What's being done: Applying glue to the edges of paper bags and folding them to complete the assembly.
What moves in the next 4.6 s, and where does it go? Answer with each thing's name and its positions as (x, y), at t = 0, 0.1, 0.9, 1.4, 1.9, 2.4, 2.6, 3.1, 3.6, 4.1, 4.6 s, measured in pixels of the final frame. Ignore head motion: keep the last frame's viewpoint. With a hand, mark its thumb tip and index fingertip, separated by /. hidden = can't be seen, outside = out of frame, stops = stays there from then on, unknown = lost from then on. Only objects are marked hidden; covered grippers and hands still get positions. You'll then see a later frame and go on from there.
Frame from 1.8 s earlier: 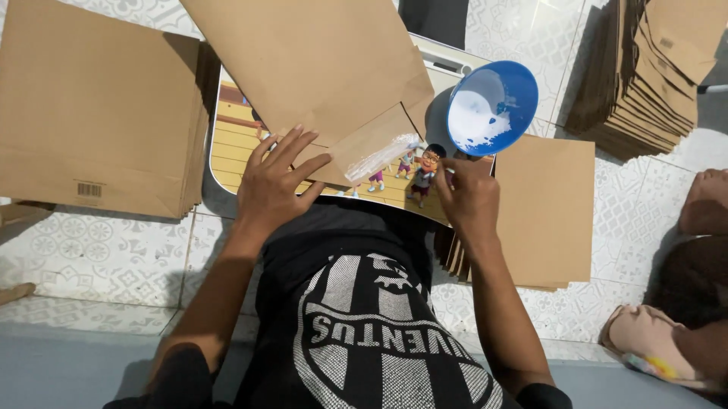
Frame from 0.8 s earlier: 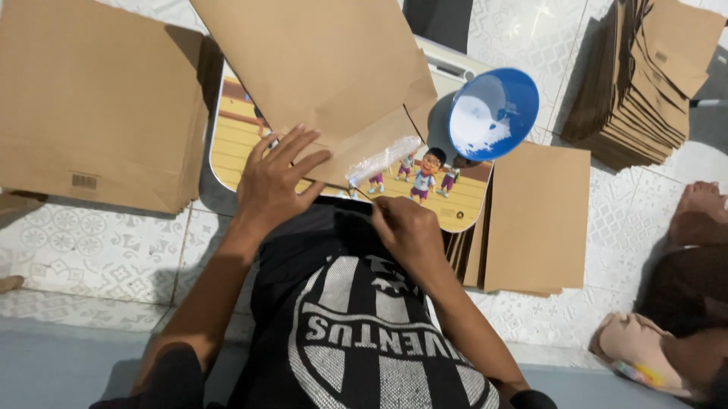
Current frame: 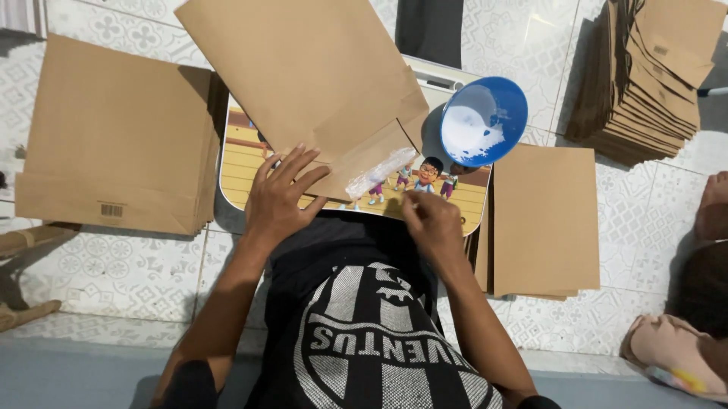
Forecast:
brown paper bag: (305, 77) (303, 77) (308, 64) (308, 62) (308, 50) (315, 51) (317, 50) (312, 50) (290, 55) (274, 62) (263, 73)
thin glue brush: (400, 191) (422, 171) (416, 167) (419, 162) (421, 155) (428, 160) (488, 157) (487, 139) (505, 134) (488, 145) (443, 173)
left hand: (326, 195)/(330, 170) (325, 194)/(328, 170) (322, 192)/(326, 169) (322, 189)/(325, 167) (322, 179)/(324, 158) (328, 179)/(327, 154) (337, 182)/(328, 154) (339, 185)/(330, 156) (343, 180)/(330, 155) (340, 178)/(330, 150) (348, 180)/(337, 149)
right hand: (403, 200)/(402, 197) (425, 186)/(423, 182) (421, 175)/(421, 172) (422, 172)/(423, 166) (425, 167)/(426, 160) (434, 171)/(436, 164) (491, 159)/(493, 156) (490, 143)/(493, 142) (519, 145)/(515, 145) (502, 157)/(497, 158) (440, 175)/(439, 183)

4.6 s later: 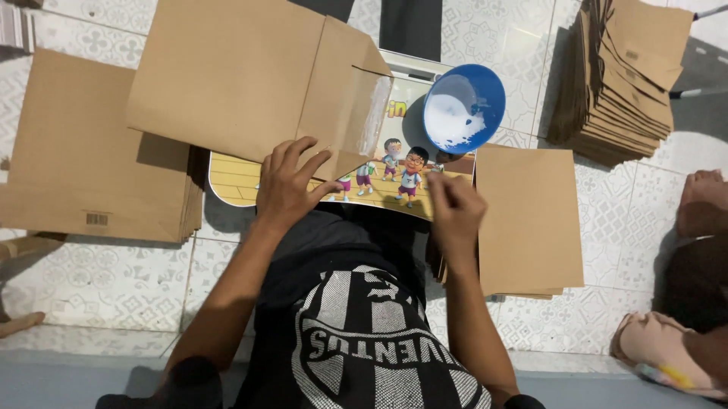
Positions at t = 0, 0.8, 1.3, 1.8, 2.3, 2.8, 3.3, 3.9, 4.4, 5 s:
thin glue brush: (432, 173) (379, 170) (385, 169) (377, 181) (372, 182) (359, 174) (373, 180) (363, 177) (379, 175) (391, 173)
left hand: (341, 183)/(329, 153) (343, 184)/(323, 146) (342, 184)/(322, 145) (344, 184)/(322, 145) (325, 164)/(323, 146) stops
right hand: (429, 176)/(429, 183) (386, 179)/(388, 178) (392, 178)/(394, 178) (382, 186)/(383, 185) (377, 188)/(379, 186) (367, 177)/(369, 175) (382, 188)/(384, 187) (369, 182)/(373, 179) (384, 182)/(386, 180) (392, 184)/(394, 180)

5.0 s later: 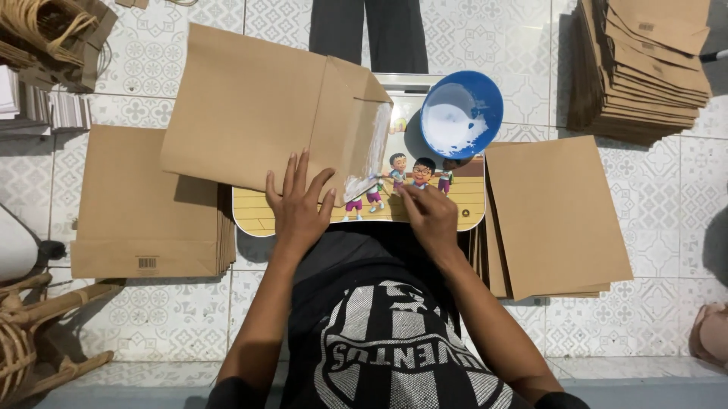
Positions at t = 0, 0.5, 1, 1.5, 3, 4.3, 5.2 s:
brown paper bag: (273, 117) (278, 111) (278, 111) (279, 110) (297, 113) (298, 108) (299, 107)
thin glue brush: (397, 182) (480, 148) (472, 145) (478, 143) (414, 181) (405, 184) (397, 186)
left hand: (334, 189)/(332, 172) (284, 196)/(303, 169) (360, 170)/(370, 153) (362, 176)/(367, 167) (355, 186)/(362, 178) stops
right hand: (400, 193)/(401, 189) (490, 161)/(491, 156) (481, 150)/(481, 148) (487, 147)/(489, 145) (426, 190)/(423, 183) (415, 191)/(413, 187) (404, 192)/(404, 188)

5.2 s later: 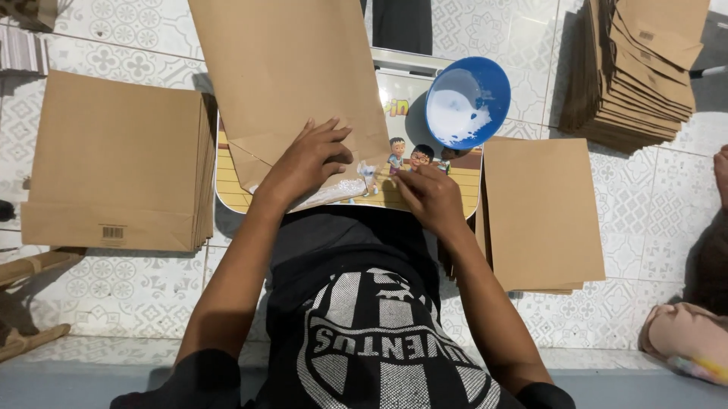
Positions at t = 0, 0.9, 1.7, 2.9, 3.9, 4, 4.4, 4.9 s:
thin glue brush: (390, 174) (403, 163) (397, 189) (407, 174) (404, 171) (405, 171) (400, 180) (406, 164)
right hand: (397, 181)/(397, 176) (410, 174)/(409, 173) (405, 197)/(403, 191) (413, 183)/(413, 179) (413, 180)/(412, 175) (414, 179)/(414, 174) (407, 186)/(405, 181) (409, 175)/(409, 170)

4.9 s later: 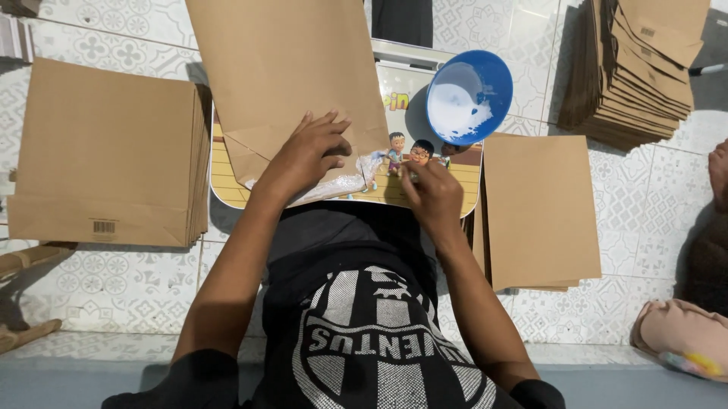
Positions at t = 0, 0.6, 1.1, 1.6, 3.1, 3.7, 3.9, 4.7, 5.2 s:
brown paper bag: (287, 73) (288, 72) (294, 75) (323, 74) (312, 60) (327, 54) (326, 56) (332, 70) (326, 69)
thin glue brush: (403, 160) (397, 171) (462, 148) (470, 131) (470, 142) stops
left hand: (344, 168)/(349, 155) (344, 168)/(349, 156) (345, 171)/(352, 162) (315, 168)/(327, 158) (280, 167)/(268, 108) (282, 168)/(270, 105) (284, 170)/(281, 111) (374, 154)/(371, 100) (361, 171)/(363, 118)
right hand: (406, 171)/(406, 165) (409, 179)/(408, 174) (469, 150)/(468, 150) (481, 136)/(496, 117) (272, 132)/(264, 97) (268, 138)/(270, 89) (287, 134)/(297, 83) (344, 125)/(350, 82) (345, 122)/(351, 81)

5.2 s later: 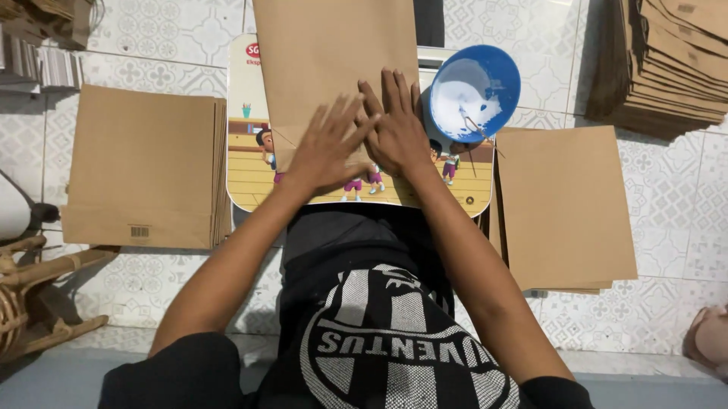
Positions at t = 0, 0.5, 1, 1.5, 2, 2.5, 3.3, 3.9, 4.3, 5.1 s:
brown paper bag: (340, 70) (339, 68) (345, 67) (350, 71) (350, 69) (349, 65) (339, 47) (336, 42) (303, 48) (116, 192)
left hand: (376, 166)/(378, 115) (322, 145)/(324, 109) (310, 137)/(318, 101) (334, 116)/(339, 84) (316, 114)/(331, 90) (305, 115)/(322, 93) (316, 176)/(341, 163) (306, 171)/(332, 155) (267, 151)/(274, 143) (104, 266)/(90, 272)
right hand: (360, 120)/(365, 80) (358, 117)/(364, 79) (356, 119)/(369, 84) (338, 123)/(349, 85) (341, 140)/(351, 97) (361, 170)/(359, 121) unknown

